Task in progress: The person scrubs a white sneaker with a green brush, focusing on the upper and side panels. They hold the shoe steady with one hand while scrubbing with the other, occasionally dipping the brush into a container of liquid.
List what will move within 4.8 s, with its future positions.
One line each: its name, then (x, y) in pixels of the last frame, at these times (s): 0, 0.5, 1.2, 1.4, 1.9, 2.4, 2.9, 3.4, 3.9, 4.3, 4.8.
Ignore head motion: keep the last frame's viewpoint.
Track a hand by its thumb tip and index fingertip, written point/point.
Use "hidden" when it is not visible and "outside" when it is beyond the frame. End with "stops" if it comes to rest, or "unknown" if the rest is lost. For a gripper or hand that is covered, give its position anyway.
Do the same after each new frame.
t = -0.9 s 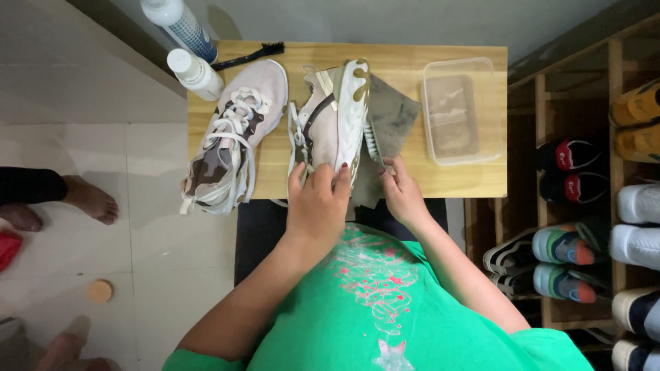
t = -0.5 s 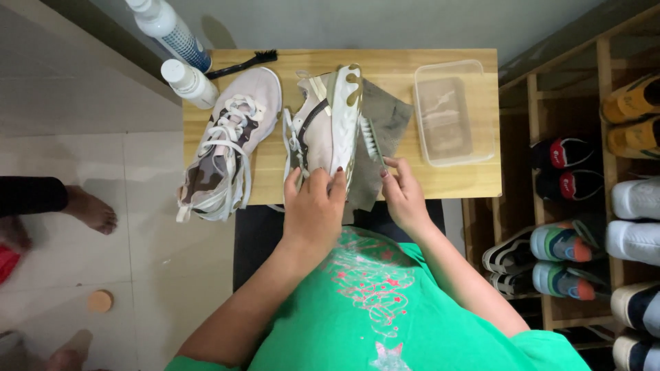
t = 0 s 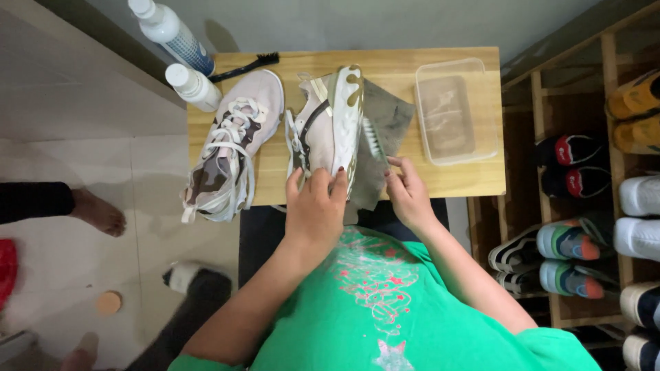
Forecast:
green scrub brush: (376, 144) (376, 131) (376, 122) (373, 120) (373, 122) (369, 126) (364, 147) (366, 168) (367, 173) (366, 177) (459, 137)
right hand: (392, 174)/(386, 160) (391, 163)/(387, 149) (387, 150)/(384, 139) (380, 146)/(375, 134) (382, 151)/(379, 140) (380, 161)/(375, 145) (377, 182)/(371, 164) (381, 196)/(374, 182) (381, 202)/(374, 191) (383, 207)/(377, 200) (463, 171)/(468, 159)

